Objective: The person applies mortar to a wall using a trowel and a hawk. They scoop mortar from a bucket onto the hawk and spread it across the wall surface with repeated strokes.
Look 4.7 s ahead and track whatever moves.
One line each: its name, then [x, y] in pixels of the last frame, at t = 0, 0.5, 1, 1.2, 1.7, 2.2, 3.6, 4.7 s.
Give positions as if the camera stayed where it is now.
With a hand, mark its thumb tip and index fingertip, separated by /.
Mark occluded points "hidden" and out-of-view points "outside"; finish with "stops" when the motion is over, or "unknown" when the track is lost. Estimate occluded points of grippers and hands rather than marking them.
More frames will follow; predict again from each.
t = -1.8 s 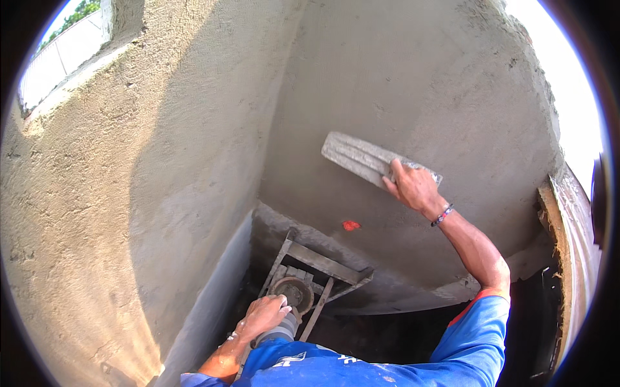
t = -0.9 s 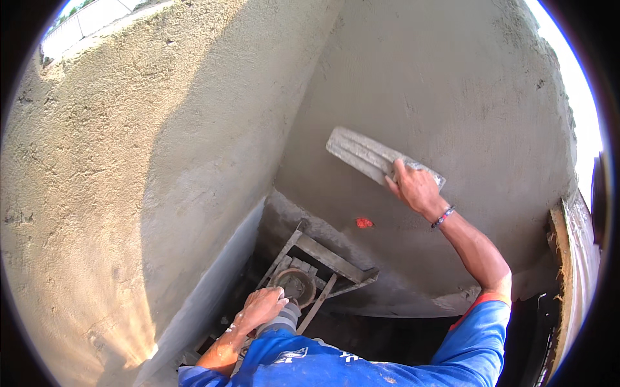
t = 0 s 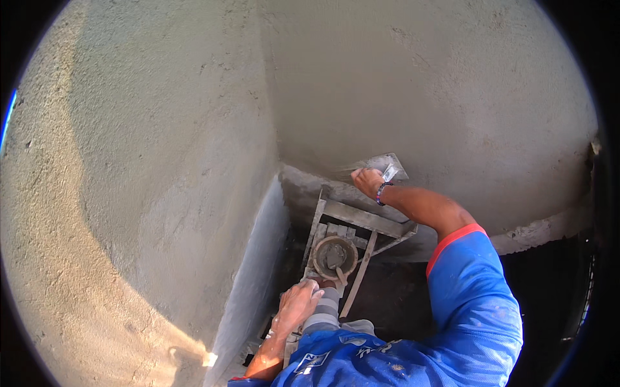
long rectangular plastering float: [370, 168] [374, 262] [367, 280] [350, 272] [297, 268] [290, 256] [298, 259] [318, 266]
left hand: [322, 292]/[315, 289] [348, 299]/[343, 300] [358, 290]/[361, 293] [345, 279]/[349, 284] [300, 267]/[302, 270] [296, 253]/[299, 253] [299, 256]/[302, 256] [316, 268]/[318, 268]
right hand: [361, 179]/[360, 168] [380, 259]/[375, 261] [366, 291]/[361, 282] [355, 279]/[345, 276] [340, 313]/[340, 313] [339, 278]/[339, 279] [322, 276]/[326, 272] [344, 286]/[350, 275]

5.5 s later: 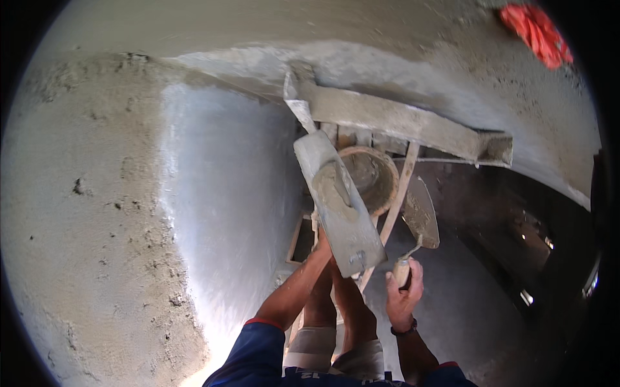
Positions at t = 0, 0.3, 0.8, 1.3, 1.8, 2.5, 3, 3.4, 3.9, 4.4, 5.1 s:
long rectangular plastering float: [339, 204] [315, 198] [300, 124] hidden hidden hidden hidden hidden hidden hidden hidden
small wooden-handled mortar trowel: [417, 230] [373, 200] [365, 226] [347, 278] hidden hidden hidden hidden hidden hidden hidden
left hand: [331, 214]/[337, 209] [312, 211]/[322, 203] [310, 161]/[297, 140] unknown
right hand: [388, 274]/[403, 260] [374, 228]/[377, 212] [380, 248]/[380, 231] [418, 264]/[423, 228] unknown

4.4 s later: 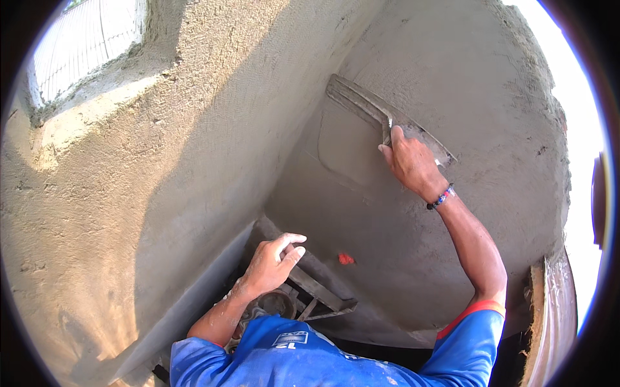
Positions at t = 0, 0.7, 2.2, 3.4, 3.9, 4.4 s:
long rectangular plastering float: [390, 121] [461, 51] [423, 21] outside [423, 24] [457, 53]
left hand: [301, 251]/[302, 239] [286, 250]/[290, 240] [317, 264]/[318, 253] [279, 257]/[279, 247] [285, 253]/[285, 243] [302, 258]/[302, 247]
right hand: [385, 150]/[400, 145] [455, 54]/[472, 61] [395, 12]/[404, 22] outside/[429, 1] [393, 20]/[395, 30] [437, 43]/[437, 53]

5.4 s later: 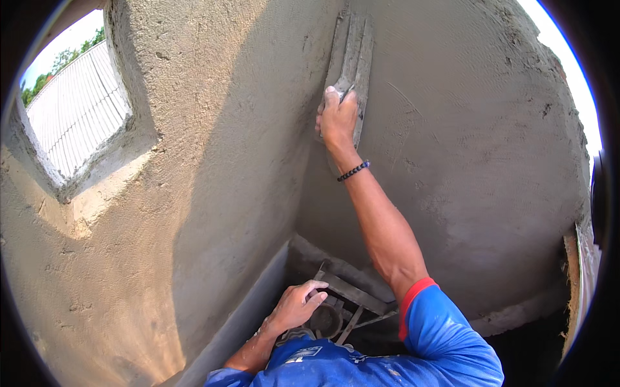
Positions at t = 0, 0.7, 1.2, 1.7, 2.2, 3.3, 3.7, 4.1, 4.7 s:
long rectangular plastering float: [345, 89] [317, 221] [321, 151] [429, 235] [440, 165] [509, 97] [548, 183] [481, 85] [389, 234]
left hand: [324, 295]/[324, 284] [292, 302]/[291, 295] [324, 304]/[324, 294] [299, 318]/[297, 309] [317, 315]/[316, 305] [346, 320]/[345, 309] [337, 321]/[336, 312] [343, 323]/[344, 313] [311, 330]/[309, 322]
right hand: [328, 90]/[332, 100] [300, 228]/[305, 230] [303, 168]/[315, 170] [403, 237]/[411, 237] [431, 186]/[431, 189] [504, 102]/[510, 115] [541, 192]/[538, 194] [481, 78]/[491, 71] [389, 234]/[396, 225]

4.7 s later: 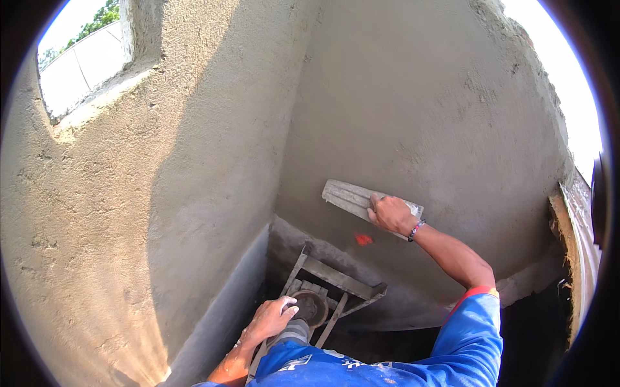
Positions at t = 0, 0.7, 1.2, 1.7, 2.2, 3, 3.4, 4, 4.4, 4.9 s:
long rectangular plastering float: [372, 205] [359, 107] [349, 232] [459, 20] [420, 89] [380, 206] [470, 49] [365, 217] [400, 67] [363, 86]
left hand: [297, 308]/[295, 300] [305, 300]/[302, 291] [278, 312]/[274, 304] [303, 290]/[300, 284] [304, 295]/[301, 287] [305, 304]/[302, 296] [302, 305]/[299, 298] [284, 312]/[280, 304] [277, 305]/[272, 299] [289, 308]/[285, 301]
right hand: [372, 205]/[378, 195] [360, 111]/[367, 108] [347, 222]/[351, 216] [453, 9]/[462, 5] [435, 98]/[446, 92] [379, 210]/[378, 204] [444, 31]/[451, 28] [364, 223]/[363, 215] [413, 78]/[422, 70] [362, 90]/[373, 85]

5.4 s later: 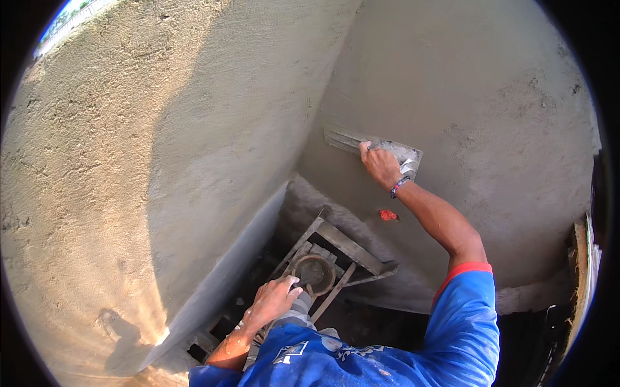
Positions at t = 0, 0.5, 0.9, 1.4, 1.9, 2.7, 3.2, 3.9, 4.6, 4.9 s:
long rectangular plastering float: [373, 151] [370, 211] [395, 56] [344, 87] [319, 181] [431, 153] [381, 46] [490, 149] [473, 95] [498, 109]
left hand: [300, 291]/[296, 281] [278, 292]/[273, 284] [296, 276]/[291, 267] [295, 272]/[289, 265] [278, 281]/[270, 275] [303, 270]/[296, 263] [316, 269]/[310, 259] [310, 270]/[305, 260] [322, 271]/[318, 260] [315, 270]/[310, 259]
right hand: [371, 158]/[371, 146] [380, 201]/[374, 216] [380, 76]/[391, 81] [329, 92]/[343, 97] [308, 187]/[315, 189] [413, 162]/[416, 163] [348, 57]/[362, 64] [468, 153]/[469, 156] [459, 102]/[459, 111] [479, 117]/[478, 125]

